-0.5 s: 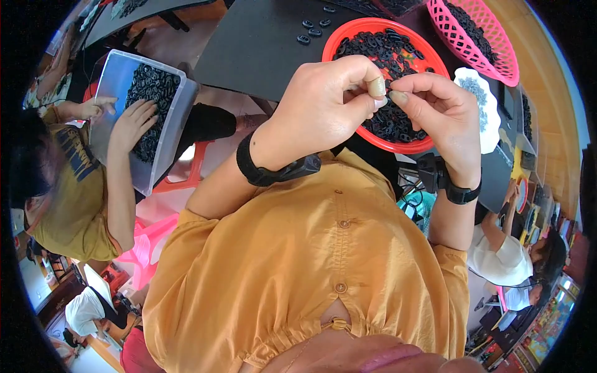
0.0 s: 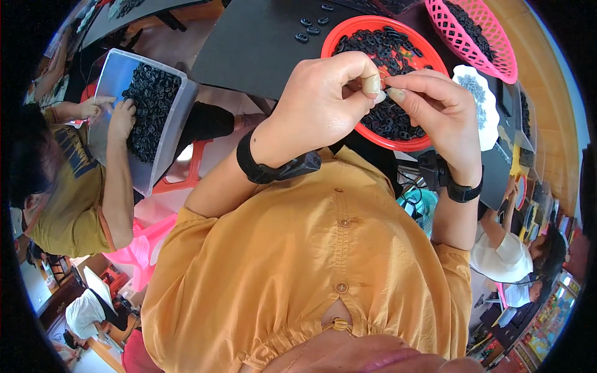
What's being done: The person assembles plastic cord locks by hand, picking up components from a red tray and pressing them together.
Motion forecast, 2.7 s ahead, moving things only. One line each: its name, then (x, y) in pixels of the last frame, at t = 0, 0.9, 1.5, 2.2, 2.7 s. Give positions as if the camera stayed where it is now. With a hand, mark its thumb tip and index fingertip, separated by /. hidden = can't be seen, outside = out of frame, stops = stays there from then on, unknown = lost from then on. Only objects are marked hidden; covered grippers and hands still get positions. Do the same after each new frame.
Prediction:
left hand: (375, 95)/(369, 92) (366, 85)/(357, 83) (376, 89)/(369, 85) stops
right hand: (400, 94)/(393, 82) (386, 103)/(388, 76) (392, 100)/(397, 79) (398, 46)/(400, 32) (411, 65)/(414, 63)

